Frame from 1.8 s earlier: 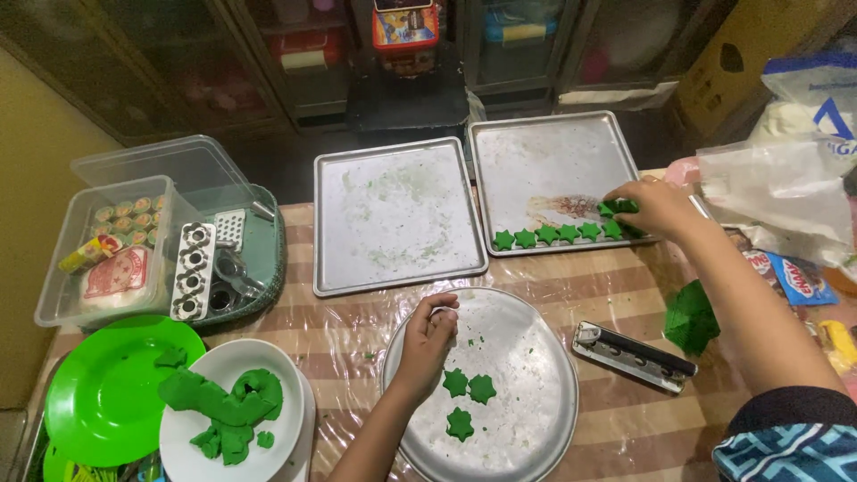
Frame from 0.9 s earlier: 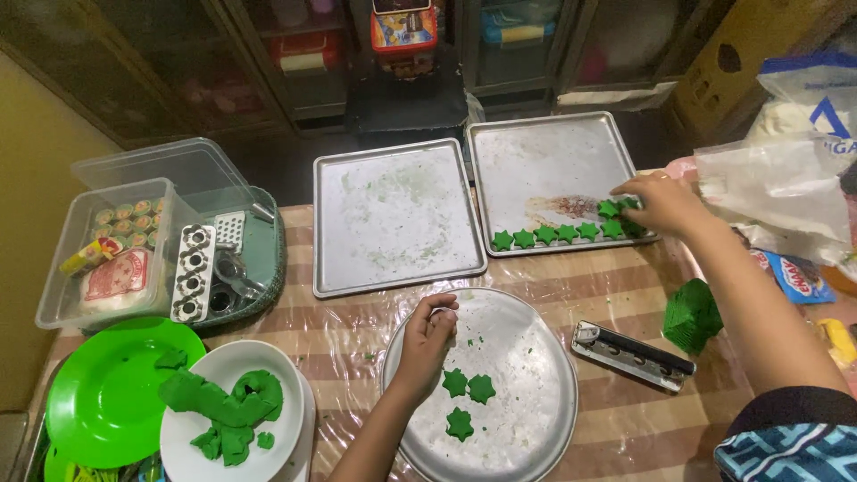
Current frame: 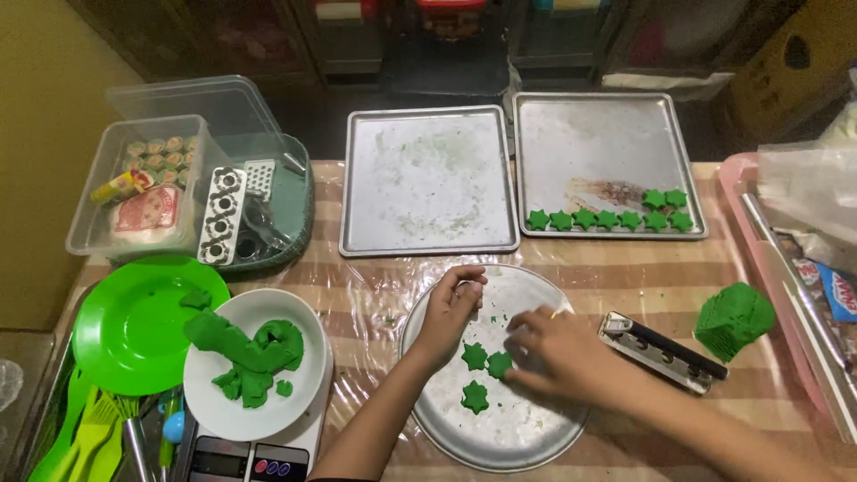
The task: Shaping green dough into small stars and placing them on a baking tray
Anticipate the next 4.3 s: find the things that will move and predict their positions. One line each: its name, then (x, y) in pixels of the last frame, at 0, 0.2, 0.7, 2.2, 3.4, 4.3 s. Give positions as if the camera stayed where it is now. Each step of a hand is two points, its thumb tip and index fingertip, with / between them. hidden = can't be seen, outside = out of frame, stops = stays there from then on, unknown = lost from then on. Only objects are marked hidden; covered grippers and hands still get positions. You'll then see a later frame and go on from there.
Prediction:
green dough star: (499, 364) (499, 376) (503, 313) (482, 312) (481, 311) (473, 312)
left hand: (477, 287)/(482, 272) (478, 291)/(483, 275) (486, 305)/(496, 297) (472, 316)/(473, 306) stops
right hand: (509, 376)/(515, 354) (496, 393)/(496, 361) (502, 315)/(505, 314) (498, 313)/(486, 309) (490, 321)/(488, 310) (489, 319)/(485, 309)

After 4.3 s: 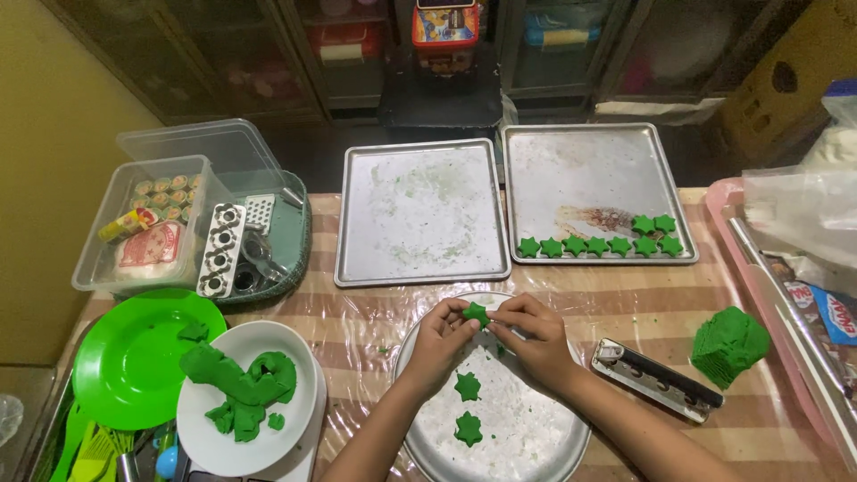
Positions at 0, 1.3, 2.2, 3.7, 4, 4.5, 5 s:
left hand: (476, 323)/(471, 312) (472, 315)/(473, 306) (481, 323)/(484, 319) (493, 330)/(488, 314) (493, 330)/(491, 315) (490, 327)/(487, 314) (482, 326)/(482, 315)

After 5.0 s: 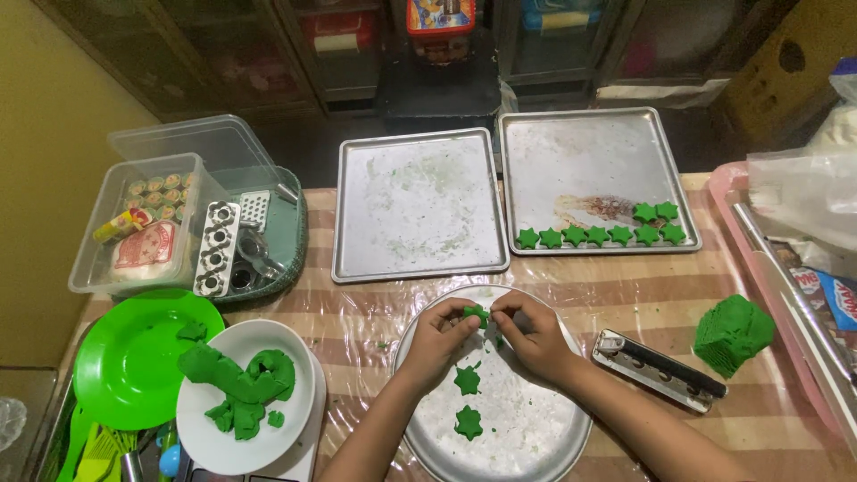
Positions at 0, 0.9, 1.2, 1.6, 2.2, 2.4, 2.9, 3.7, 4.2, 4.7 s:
right hand: (496, 312)/(491, 310) (491, 319)/(490, 321) (485, 324)/(485, 316) (488, 320)/(488, 314) (490, 322)/(487, 318) (484, 329)/(483, 320) (483, 327)/(483, 318) (490, 321)/(488, 316) (487, 325)/(488, 318) (498, 312)/(494, 309)

